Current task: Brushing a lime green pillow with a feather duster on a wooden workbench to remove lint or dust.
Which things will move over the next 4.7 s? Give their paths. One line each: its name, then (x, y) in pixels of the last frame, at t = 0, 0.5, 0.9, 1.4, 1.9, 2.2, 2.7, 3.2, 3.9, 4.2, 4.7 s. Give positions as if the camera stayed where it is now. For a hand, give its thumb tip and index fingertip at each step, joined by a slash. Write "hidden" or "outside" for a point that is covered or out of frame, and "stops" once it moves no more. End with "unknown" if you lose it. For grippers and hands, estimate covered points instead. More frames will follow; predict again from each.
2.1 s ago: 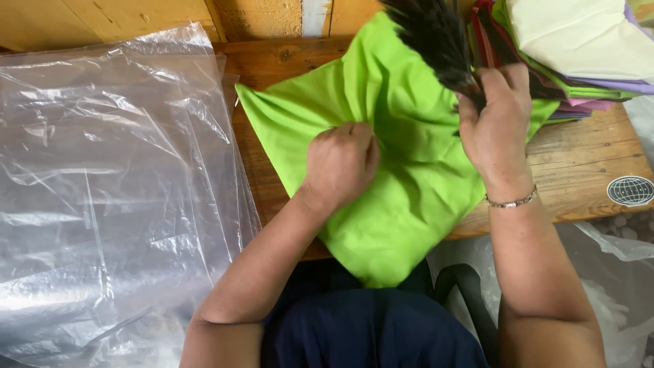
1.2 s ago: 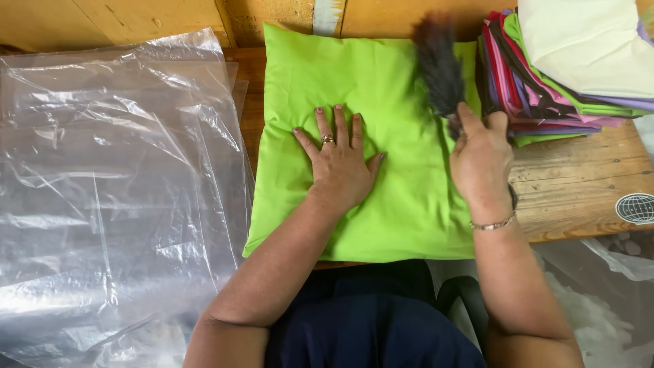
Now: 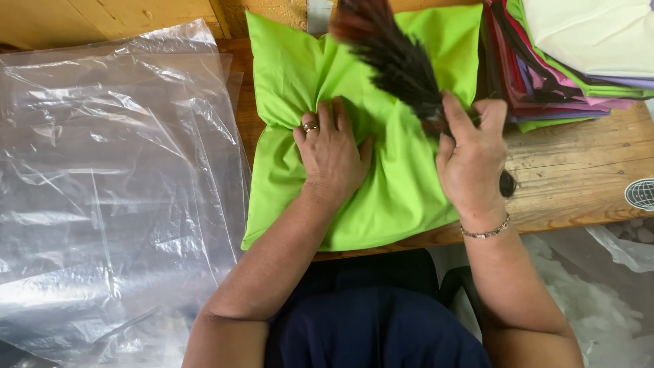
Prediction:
lime green pillow: (358, 133) (366, 134) (366, 134) (366, 134) (366, 134) (366, 134) (373, 136) (354, 133) (369, 137) (385, 65) (368, 113)
dark feather duster: (429, 107) (446, 120) (389, 162) (416, 148) (481, 133) (419, 148) (495, 120) (506, 137) stops
left hand: (373, 141)/(335, 102) (369, 139)/(338, 103) (369, 137)/(338, 113) (370, 140)/(336, 102) (369, 140)/(337, 103) (368, 140)/(337, 104) (352, 135)/(328, 110) (376, 118)/(340, 106) (379, 123)/(375, 100) (294, 98)/(331, 65) (318, 92)/(308, 74)
right hand: (449, 134)/(446, 98) (458, 143)/(450, 122) (413, 182)/(401, 159) (438, 173)/(433, 149) (470, 155)/(475, 148) (429, 167)/(426, 152) (486, 130)/(507, 126) (395, 149)/(404, 117) (376, 174)/(390, 129) (474, 52)/(471, 47) (445, 168)/(416, 146)

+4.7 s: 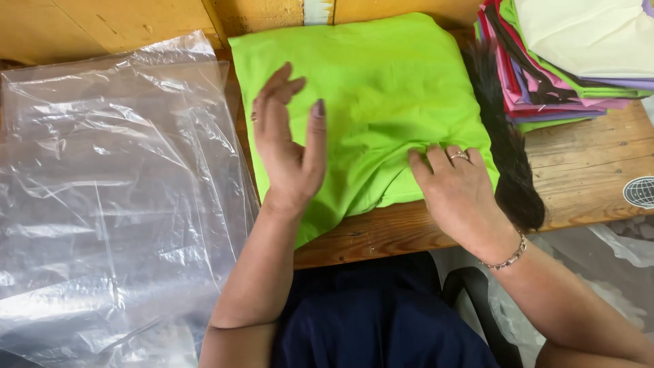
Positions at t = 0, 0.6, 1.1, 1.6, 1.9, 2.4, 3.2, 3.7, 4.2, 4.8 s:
lime green pillow: (366, 121) (365, 129) (375, 129) (375, 129) (375, 129) (375, 129) (375, 129) (375, 129) (373, 130) (382, 150)
dark feather duster: (503, 138) (497, 136) (372, 148) (412, 108) (392, 104) (348, 138) (473, 115) (399, 139) (490, 113) (443, 62)
left hand: (316, 102)/(306, 85) (420, 181)/(392, 129) (376, 160)/(362, 124) (383, 153)/(364, 118) (379, 153)/(362, 117) (377, 161)/(364, 128) (382, 149)/(361, 115) (377, 153)/(357, 125) (378, 144)/(358, 112) (392, 151)/(383, 162)
right hand: (443, 172)/(414, 151) (504, 163)/(508, 137) (392, 173)/(377, 146) (416, 134)/(408, 106) (403, 121)/(395, 104) (376, 167)/(354, 138) (455, 165)/(493, 128) (420, 189)/(415, 154) (481, 154)/(503, 165) (454, 85)/(470, 74)

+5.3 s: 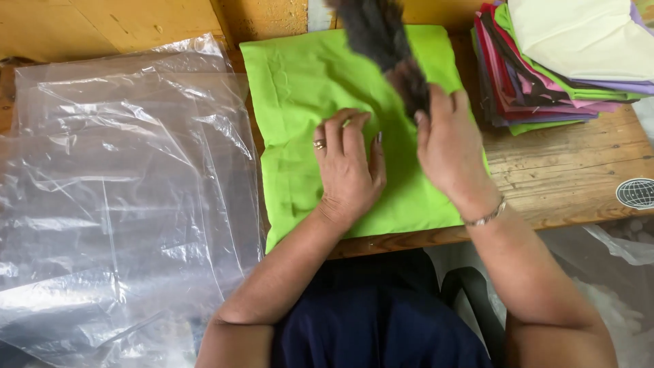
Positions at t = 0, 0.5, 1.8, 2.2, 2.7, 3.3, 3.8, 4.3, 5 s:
lime green pillow: (366, 135) (369, 128) (376, 129) (376, 129) (376, 129) (374, 124) (383, 151) (382, 159) (379, 154)
dark feather duster: (407, 82) (447, 109) (387, 157) (476, 126) (466, 150) (436, 122) (444, 158) (456, 136) (447, 104)
left hand: (374, 135)/(368, 115) (383, 158)/(355, 131) (379, 169)/(351, 140) (386, 154)/(356, 123) (385, 141)/(347, 119) (392, 172)/(363, 136) (450, 238)/(430, 201) (393, 168)/(364, 131) (396, 170)/(369, 131)
right hand: (421, 116)/(427, 93) (464, 137)/(463, 120) (419, 187)/(406, 162) (490, 158)/(493, 136) (494, 190)/(492, 164) (453, 152)/(458, 139) (475, 194)/(473, 190) (480, 164)/(472, 139) (468, 121)/(465, 106)

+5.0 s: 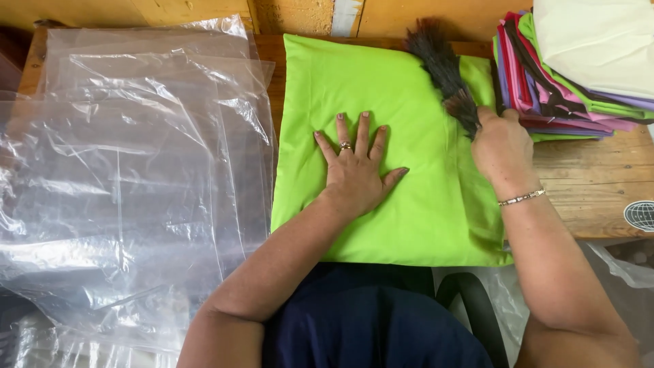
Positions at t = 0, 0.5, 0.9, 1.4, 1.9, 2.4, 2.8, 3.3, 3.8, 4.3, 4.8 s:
lime green pillow: (390, 155) (390, 155) (390, 155) (390, 155) (390, 155) (390, 155) (390, 155) (390, 155) (390, 155) (378, 146) (376, 144)
dark feather duster: (463, 110) (448, 106) (457, 127) (413, 155) (411, 170) (413, 161) (450, 129) (394, 165) (479, 149) (509, 122) (501, 126)
left hand: (405, 170)/(382, 129) (414, 175)/(376, 113) (413, 174)/(376, 114) (406, 159)/(361, 105) (406, 158)/(367, 103) (396, 165)/(364, 144) (406, 149)/(366, 104) (397, 152)/(358, 93) (404, 146)/(369, 110) (374, 144)/(331, 113) (385, 145)/(351, 109)
right hand: (481, 129)/(480, 114) (464, 133)/(469, 112) (471, 159)/(476, 138) (439, 179)/(431, 154) (443, 197)/(433, 171) (442, 189)/(428, 164) (464, 161)/(465, 130) (411, 195)/(394, 170) (492, 184)/(497, 155) (520, 152)/(530, 114) (482, 145)/(500, 128)

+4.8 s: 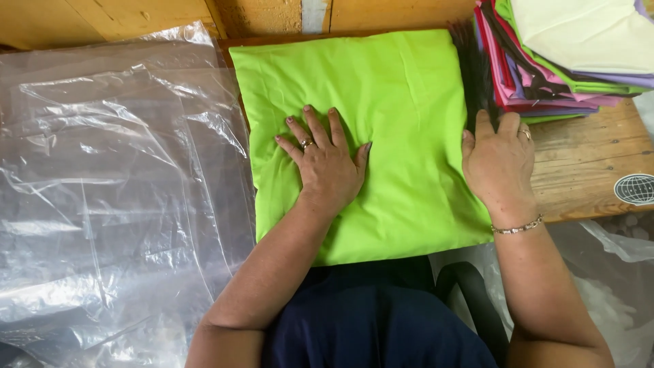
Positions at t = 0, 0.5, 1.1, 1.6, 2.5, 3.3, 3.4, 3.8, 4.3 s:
lime green pillow: (358, 146) (379, 136) (405, 125) (422, 119) (385, 127) stops
dark feather duster: (484, 114) (501, 127) (525, 143) (551, 151) (503, 108) (408, 134) (384, 170) (459, 123) (487, 113)
left hand: (368, 146)/(329, 111) (392, 136)/(365, 101) (422, 124)/(395, 89) (441, 118)/(414, 84) (411, 175)/(386, 129) (394, 163)/(362, 121) (392, 163)/(365, 131) (394, 163)/(363, 124) (395, 161)/(365, 121)
right hand: (466, 136)/(484, 116) (457, 133)/(467, 124) (485, 123)/(491, 116) (503, 115)/(507, 112) (510, 129)/(525, 109) (434, 163)/(421, 128) (415, 190)/(396, 166) (468, 145)/(471, 127) (489, 132)/(500, 134)

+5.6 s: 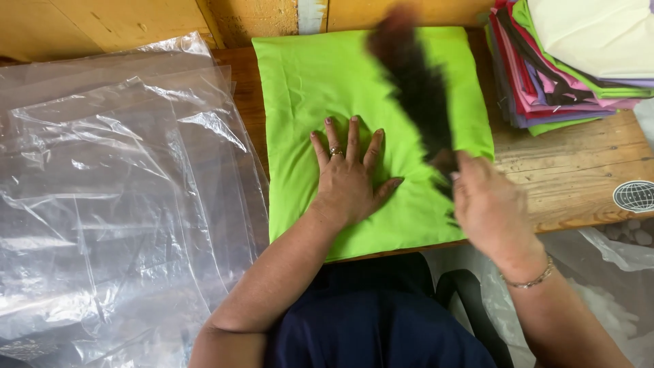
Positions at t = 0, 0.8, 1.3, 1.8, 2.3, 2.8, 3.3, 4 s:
dark feather duster: (441, 155) (386, 121) (422, 140) (413, 160) (393, 181) (414, 187) (463, 155) (376, 184)
left hand: (401, 182)/(378, 132) (399, 179)/(377, 137) (399, 180)/(377, 137) (397, 179)/(371, 139) (395, 182)/(364, 130) (398, 172)/(370, 125) (393, 174)/(368, 130) (386, 192)/(356, 172)
right hand: (456, 175)/(453, 151) (411, 127)/(397, 116) (437, 156)/(437, 146) (431, 177)/(435, 174) (410, 208)/(405, 169) (428, 215)/(426, 172) (467, 177)/(473, 142) (400, 200)/(383, 169)

